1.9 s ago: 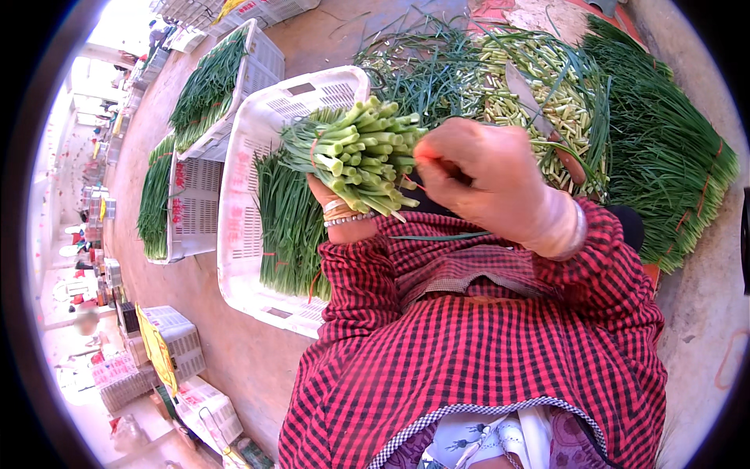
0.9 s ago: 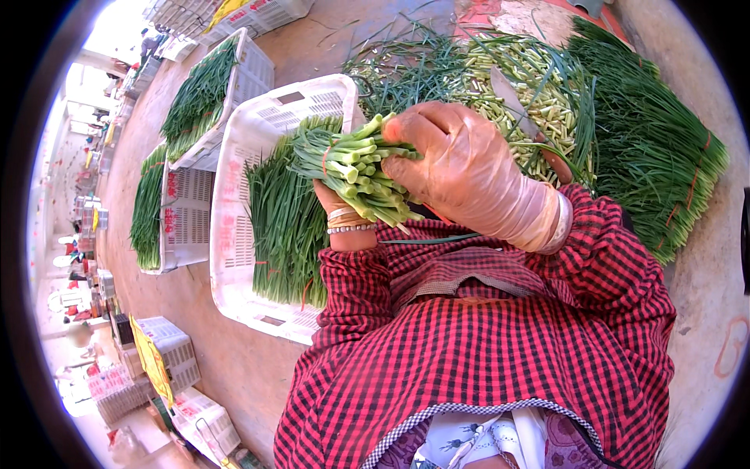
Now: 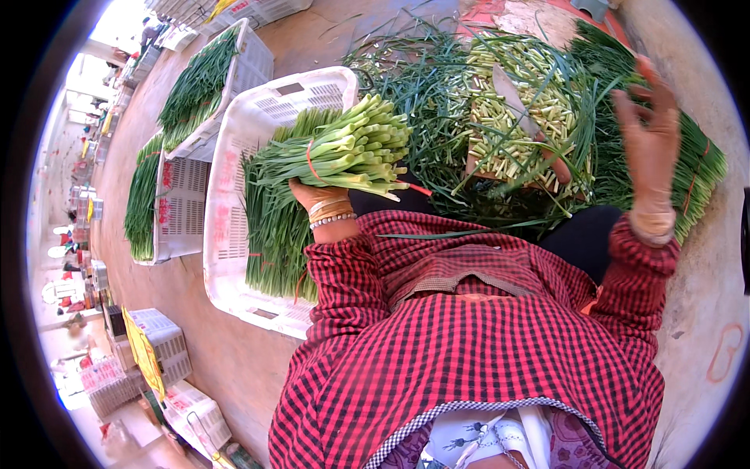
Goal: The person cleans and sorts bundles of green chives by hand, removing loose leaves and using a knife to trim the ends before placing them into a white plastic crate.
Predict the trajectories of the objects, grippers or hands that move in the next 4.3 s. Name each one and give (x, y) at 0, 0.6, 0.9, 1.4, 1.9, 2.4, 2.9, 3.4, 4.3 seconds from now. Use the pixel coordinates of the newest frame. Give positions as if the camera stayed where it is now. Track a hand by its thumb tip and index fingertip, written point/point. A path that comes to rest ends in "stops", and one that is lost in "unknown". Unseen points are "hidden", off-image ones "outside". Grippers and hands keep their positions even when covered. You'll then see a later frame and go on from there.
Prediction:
chive bundle tied with red band: (319, 156) (317, 158) (317, 159) (318, 154) (320, 155) (304, 165) (319, 167) (332, 163) (337, 155)
right hand: (625, 96)/(634, 72) (422, 162)/(426, 154) (668, 114)/(666, 104) (415, 172)/(425, 156) (510, 152)/(515, 146) (549, 124)/(549, 99) (399, 158)/(406, 130) (428, 148)/(425, 136) (474, 186)/(487, 183)

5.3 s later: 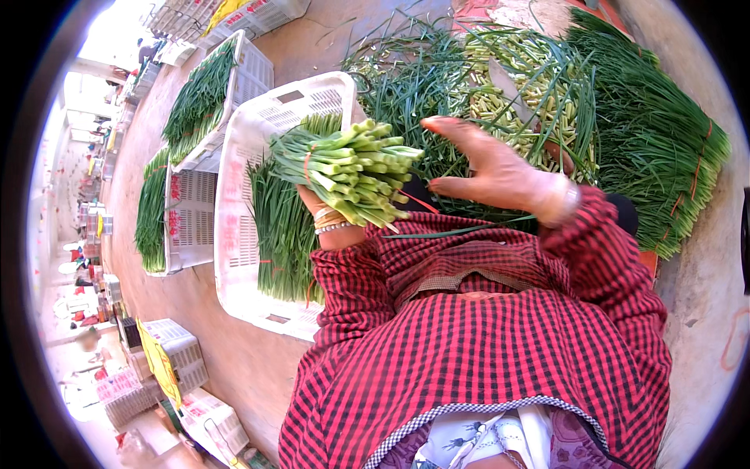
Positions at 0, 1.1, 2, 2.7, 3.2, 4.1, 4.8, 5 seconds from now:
chive bundle tied with red band: (325, 166) (341, 167) (310, 178) (367, 56) (443, 102) (369, 155) (366, 170) (373, 174)
left hand: (306, 158)/(321, 141) (311, 168)/(337, 140) (285, 175)/(306, 147) (389, 107)/(384, 90) (383, 115)/(409, 94) (359, 123)/(392, 93) (281, 166)/(289, 130) (279, 177)/(295, 133)
right hand: (443, 183)/(432, 124) (411, 154)/(411, 134) (660, 127)/(655, 120) (385, 88)/(409, 39) (507, 58)/(494, 50) (386, 246)/(335, 202) (496, 189)/(470, 132) (502, 183)/(475, 130)

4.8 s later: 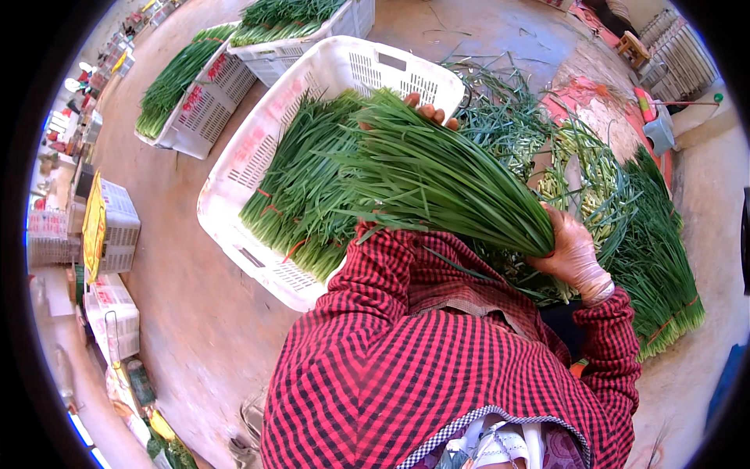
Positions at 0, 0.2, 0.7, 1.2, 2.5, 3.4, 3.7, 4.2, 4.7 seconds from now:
chive bundle tied with red band: (451, 178) (449, 184) (453, 187) (474, 204) (471, 208) (472, 212) (494, 184) (415, 109) (285, 129)
left hand: (373, 118)/(413, 94) (357, 125)/(404, 98) (322, 137)/(371, 108) (389, 144)/(392, 137) (392, 146)/(394, 143) (409, 149)/(409, 146) (320, 128)/(312, 125) (438, 157)/(386, 69) (293, 145)/(265, 123)
right hand: (533, 258)/(544, 204) (538, 256)/(546, 204) (535, 273)/(543, 223) (539, 290)/(553, 244) (540, 294)/(552, 248) (541, 294)/(551, 248) (597, 240)/(595, 187) (461, 92)/(407, 62) (474, 148)/(458, 108)

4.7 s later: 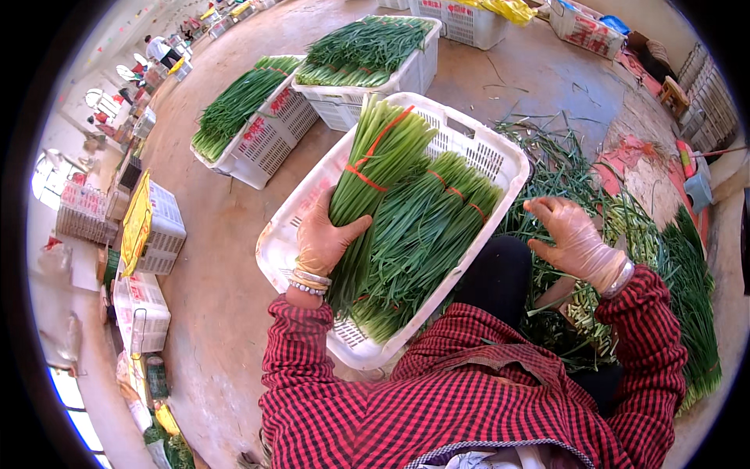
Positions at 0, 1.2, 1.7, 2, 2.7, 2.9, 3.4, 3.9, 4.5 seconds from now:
chive bundle tied with red band: (361, 199) (342, 169) (394, 192) (394, 189) (412, 196) (430, 189) hidden hidden hidden
chive bundle with long-tailed red tie: (691, 322) (691, 322) (691, 322) (691, 322) (691, 322) (691, 322) (696, 333) (684, 348) (583, 257)
left hand: (369, 219)/(340, 188) (347, 189)/(331, 149) (405, 195)/(390, 175) (403, 195)/(391, 175) (418, 202)/(407, 181) (422, 217)/(415, 198) (443, 223)/(430, 209) (500, 186)/(488, 173) (682, 229)/(676, 176)
right hand: (535, 243)/(526, 203) (473, 256)/(469, 246) (464, 263)/(463, 252) (462, 269)/(454, 249) (643, 385)/(644, 381) (657, 383)/(655, 382) (707, 336)/(692, 358) (685, 368)/(690, 363) (630, 333)/(635, 305)

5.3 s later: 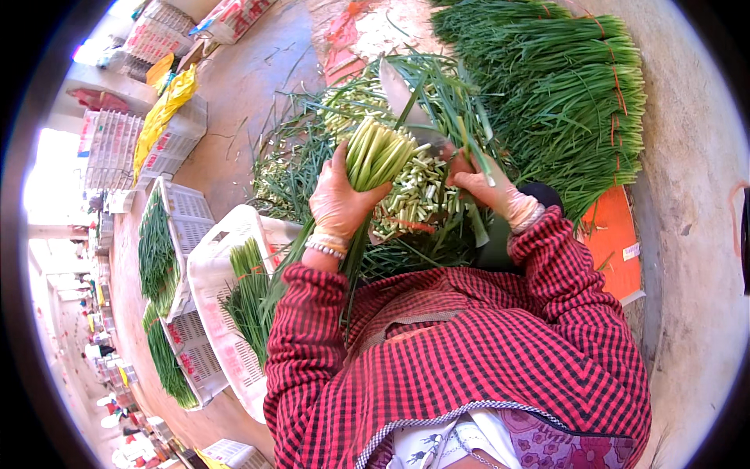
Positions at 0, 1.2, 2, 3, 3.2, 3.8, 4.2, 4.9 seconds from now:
chive bundle with long-tailed red tie: (334, 217) (340, 225) (344, 217) (368, 165) (383, 184) (296, 254) (287, 257) (256, 293)
knife with wooden handle: (420, 123) (424, 160) (421, 159) (411, 148) stops
left hand: (388, 189)/(345, 143) (407, 183)/(375, 162) (409, 182)/(380, 162) (404, 257)/(398, 197) (360, 249)/(363, 225) (246, 265)/(259, 227) (249, 267)/(251, 239) (225, 315)/(226, 282)
right hand: (454, 177)/(448, 160) (467, 196)/(479, 186) (450, 189)/(463, 180) (404, 163)/(380, 172) (401, 200)/(393, 193) (374, 262)/(367, 251) (365, 293)/(355, 269) (462, 212)/(465, 204)

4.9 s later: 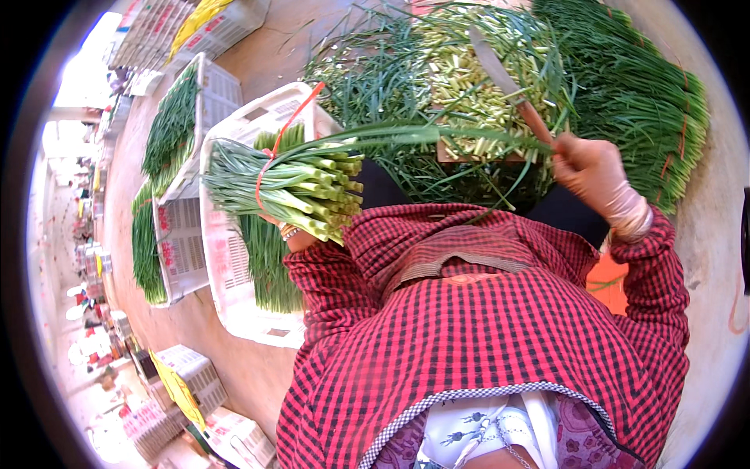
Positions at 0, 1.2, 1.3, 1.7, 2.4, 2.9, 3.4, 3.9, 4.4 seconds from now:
chive bundle with long-tailed red tie: (279, 182) (311, 180) (313, 179) (309, 173) (303, 184) (310, 185) (290, 180) (312, 178) (318, 167)
left hand: (239, 192)/(254, 155) (264, 178)/(279, 144) (263, 176)/(277, 140) (259, 169)/(278, 125) (263, 190)/(276, 158) (272, 181)/(287, 151) (271, 188)/(273, 162) (281, 177)/(297, 152) (283, 174)/(301, 146)
right hand: (556, 158)/(561, 153) (488, 56)/(470, 35) (466, 88)/(455, 47) (401, 196)/(406, 184) (430, 189)/(416, 158) (390, 168)/(388, 156) (609, 64)/(604, 53) (372, 175)/(361, 158) (367, 155)/(359, 137)

